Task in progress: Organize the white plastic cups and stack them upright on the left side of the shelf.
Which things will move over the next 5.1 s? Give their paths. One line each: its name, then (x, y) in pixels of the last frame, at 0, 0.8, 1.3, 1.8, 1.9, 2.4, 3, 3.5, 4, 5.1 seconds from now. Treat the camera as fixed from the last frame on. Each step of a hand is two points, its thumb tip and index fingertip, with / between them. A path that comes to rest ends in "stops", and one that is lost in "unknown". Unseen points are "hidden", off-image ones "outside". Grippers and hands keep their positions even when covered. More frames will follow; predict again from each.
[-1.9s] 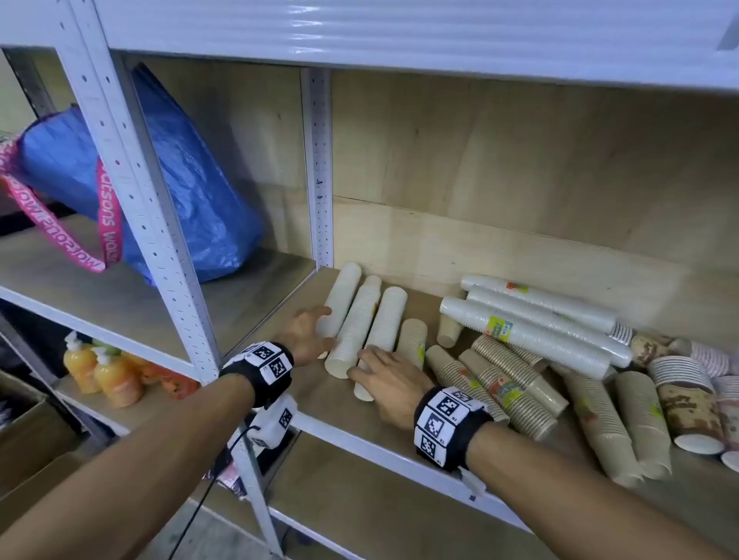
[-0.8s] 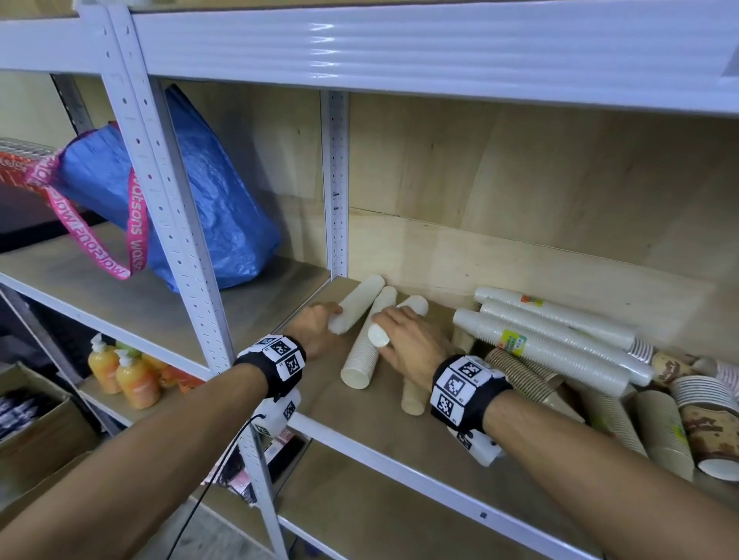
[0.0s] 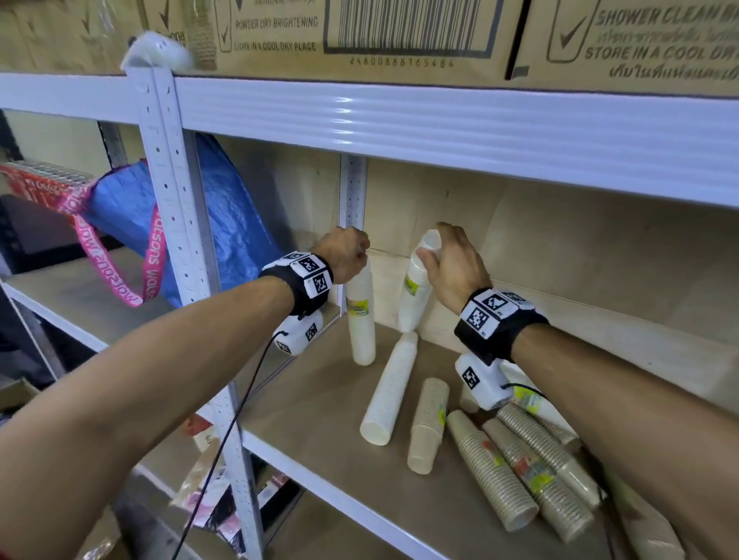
white plastic cup stack: (360, 309) (333, 285) (332, 283) (335, 285) (335, 287) (347, 293) stops
white plastic cup stack: (417, 283) (336, 259) (335, 258) (342, 261) (342, 261) (376, 289) stops
white plastic cup stack: (390, 388) (390, 388) (390, 388) (390, 388) (390, 388) (390, 388) (390, 388) (384, 386) (385, 386) (370, 316)
white plastic cup stack: (540, 406) (540, 406) (540, 406) (540, 406) (540, 406) (540, 406) (540, 406) (537, 399) (536, 392) (397, 326)
left hand: (360, 253)/(359, 259) (358, 239)/(354, 241) (361, 248)/(361, 237) (362, 248)/(363, 239) (363, 248)/(365, 239) (400, 241)/(398, 228) (414, 361)/(405, 331) (402, 397)/(384, 352) (397, 399)/(386, 357) (376, 360)/(365, 309)
right hand: (423, 248)/(435, 232) (372, 256)/(378, 242) (374, 255)/(375, 237) (372, 260)/(377, 254) (373, 261)/(378, 251) (414, 275)/(422, 251) (477, 368)/(483, 341) (492, 396)/(491, 357) (499, 385)/(498, 352) (400, 295)/(418, 277)

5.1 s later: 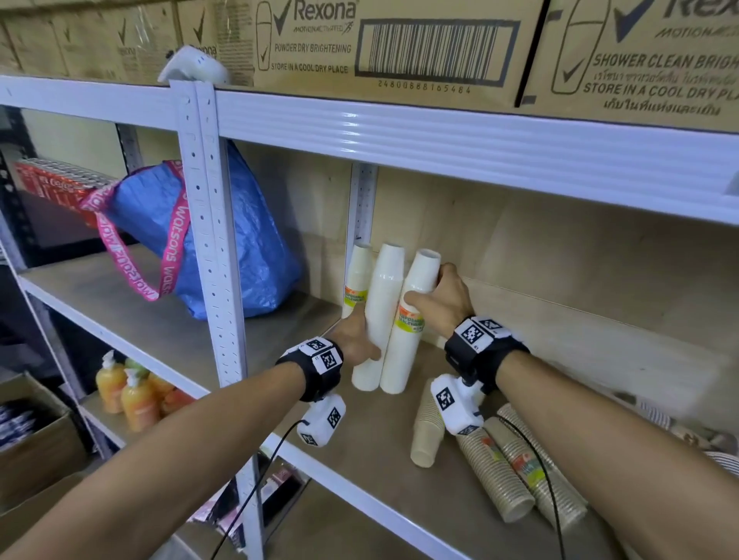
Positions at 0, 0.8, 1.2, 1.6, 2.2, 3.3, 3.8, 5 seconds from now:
white plastic cup stack: (379, 315) (371, 341) (372, 342) (372, 342) (372, 344) (370, 341) (344, 319) (349, 301)
white plastic cup stack: (410, 321) (400, 346) (402, 347) (403, 346) (403, 346) (402, 343) (370, 318) (387, 298)
left hand: (383, 357)/(373, 309) (389, 327)/(374, 290) (394, 281)/(390, 270) (403, 281)/(389, 264) (394, 287)/(391, 273) (387, 287)/(388, 271) (359, 269)/(358, 254) (474, 261)/(474, 248)
right hand: (409, 295)/(426, 279) (401, 293)/(411, 277) (404, 290)/(406, 282) (403, 289)/(406, 280) (403, 290)/(407, 280) (400, 288)/(404, 278) (376, 271)/(380, 258) (501, 285)/(506, 270)

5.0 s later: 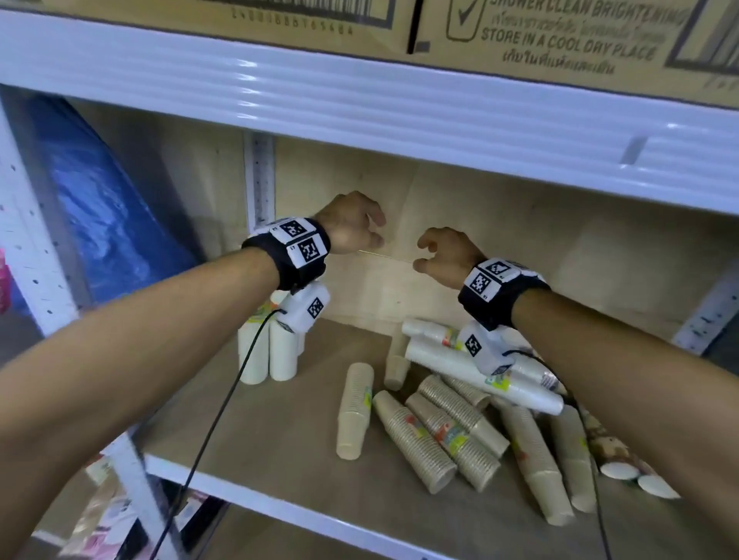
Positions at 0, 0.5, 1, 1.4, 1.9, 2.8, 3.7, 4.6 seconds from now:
white plastic cup stack: (483, 375) (483, 375) (499, 379) (497, 381) (460, 349) (317, 296) (274, 348) (275, 348)
white plastic cup stack: (462, 342) (462, 342) (485, 341) (480, 340) (485, 322) (383, 288) (309, 350) (310, 352)
left hand: (385, 240)/(384, 226) (467, 335)/(471, 315) (446, 376)/(461, 349) (444, 373)/(460, 350) (400, 352)/(419, 329) (325, 349)/(322, 315) (282, 389)/(286, 350) (287, 384)/(283, 341)
right hand: (414, 262)/(418, 246) (525, 341)/(528, 324) (506, 367)/(507, 351) (503, 371)/(501, 357) (524, 366)/(521, 346) (361, 349)/(372, 322) (306, 401)/(306, 373) (301, 388)/(306, 355)

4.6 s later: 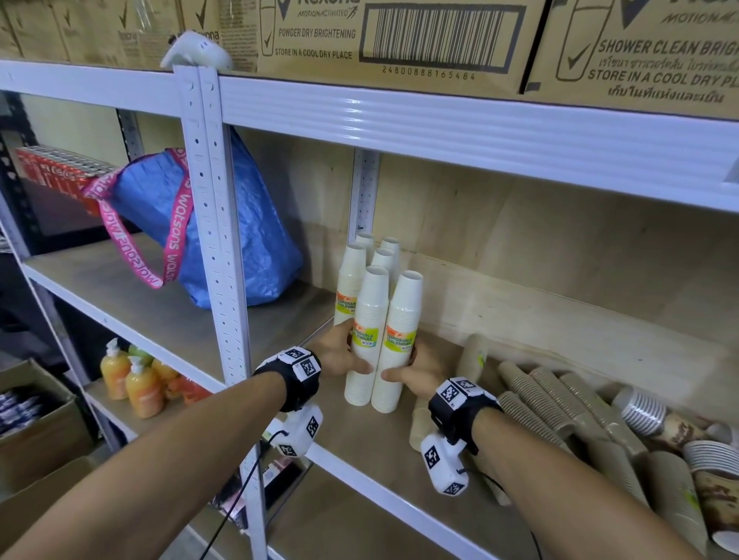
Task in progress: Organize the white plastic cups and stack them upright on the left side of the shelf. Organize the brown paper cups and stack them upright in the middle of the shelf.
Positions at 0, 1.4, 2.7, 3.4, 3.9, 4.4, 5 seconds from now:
white plastic cup stack: (366, 336) (337, 322) (337, 312) stops
white plastic cup stack: (397, 342) (366, 328) (371, 312) stops
brown paper cup stack: (421, 421) hidden (431, 408) (439, 379) (439, 351) (435, 338) (432, 339)
brown paper cup stack: hidden hidden (480, 448) (475, 427) (467, 360) (458, 338) (454, 343)
left hand: (373, 369)/(372, 333) (342, 362)/(335, 332) (443, 440)/(426, 384) (437, 383)/(415, 380) (443, 323)/(436, 308) (437, 311)/(440, 303) (432, 309)/(437, 302)
right hand: (383, 376)/(390, 348) (360, 364)/(371, 338) (463, 442)/(463, 405) (457, 415)/(470, 380) (464, 351)/(484, 323) (458, 324)/(470, 307) (454, 319)/(454, 300)

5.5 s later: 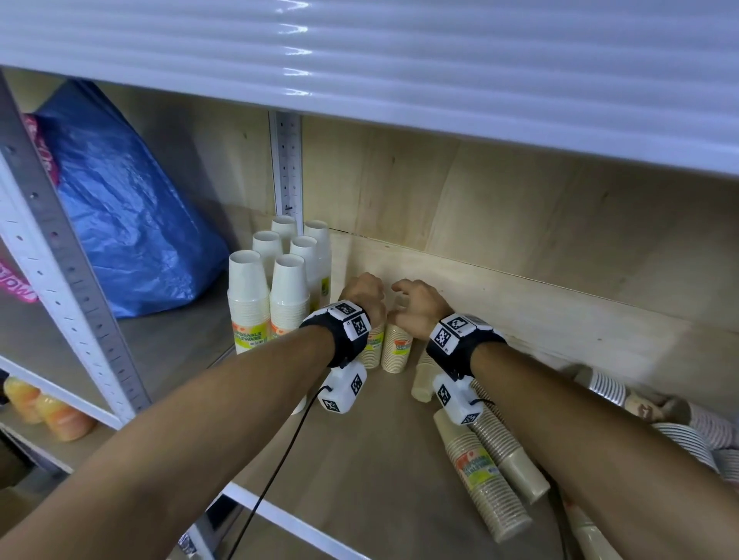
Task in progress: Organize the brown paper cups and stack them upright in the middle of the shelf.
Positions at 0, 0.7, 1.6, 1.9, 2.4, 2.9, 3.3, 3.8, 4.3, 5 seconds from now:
brown paper cup stack: (372, 339) (369, 339) (363, 327) stops
brown paper cup stack: (425, 378) (425, 378) (425, 378) (425, 378) (427, 364) (426, 358) (425, 359) (418, 362) (406, 389) (401, 414)
brown paper cup stack: (480, 473) (480, 473) (480, 473) (480, 473) (465, 467) (462, 473) (463, 472) (467, 429) (455, 414) (440, 430)
left hand: (375, 301)/(378, 289) (369, 305)/(377, 291) (438, 327)/(436, 293) (434, 329)/(438, 298) (435, 373)/(432, 350) (437, 390)/(420, 360) (426, 388)/(416, 361) (426, 359)/(418, 339) (428, 334)/(426, 314) (428, 357)/(431, 343)
right hand: (388, 316)/(392, 288) (401, 307)/(398, 295) (442, 386)/(448, 378) (443, 407)/(449, 393) (436, 426)/(452, 420) (426, 445)/(451, 440) (429, 441)/(453, 437) (452, 389)/(476, 363) (453, 374)/(473, 340) (442, 384)/(464, 355)

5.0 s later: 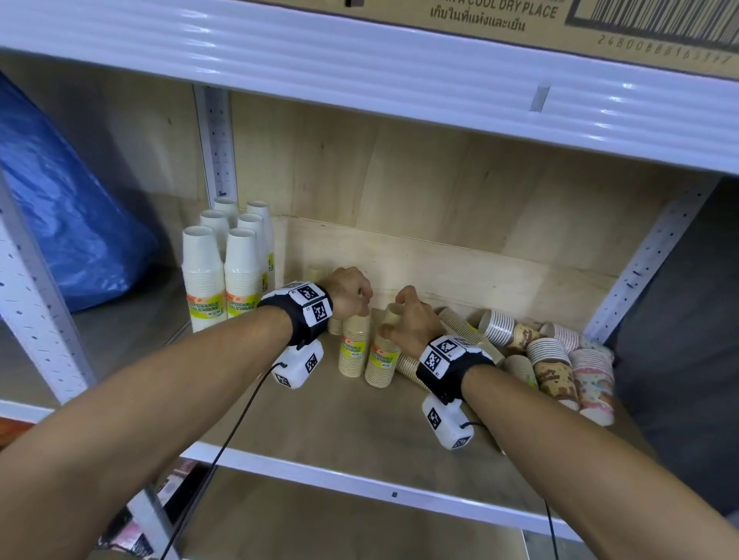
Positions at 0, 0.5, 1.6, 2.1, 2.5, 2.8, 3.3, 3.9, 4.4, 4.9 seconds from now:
brown paper cup stack: (354, 341) (354, 345) (312, 319) (310, 314) (319, 308) stops
brown paper cup stack: (385, 349) (382, 354) (340, 316) (340, 306) (355, 309) stops
brown paper cup stack: (411, 368) (411, 368) (411, 368) (411, 368) (411, 368) (411, 368) (411, 368) (447, 376) (450, 375) (461, 356)
brown paper cup stack: (470, 359) (470, 359) (470, 359) (470, 359) (470, 359) (470, 359) (470, 359) (493, 395) (493, 387) (496, 362)
left hand: (369, 308)/(370, 298) (365, 308)/(371, 296) (314, 289)/(320, 288) (309, 281)/(319, 272) (333, 274)/(337, 258) (375, 289)/(381, 270) (428, 351)/(445, 332) (442, 402)/(455, 379) (443, 398)/(456, 380) (455, 346)/(466, 325)
right hand: (382, 328)/(396, 303) (379, 322)/(385, 305) (342, 298)/(343, 279) (339, 297)/(342, 275) (362, 291)/(370, 268) (405, 299)/(409, 274) (467, 354)/(476, 334) (483, 416)/(497, 384) (488, 403)/(497, 380) (491, 339)/(498, 329)

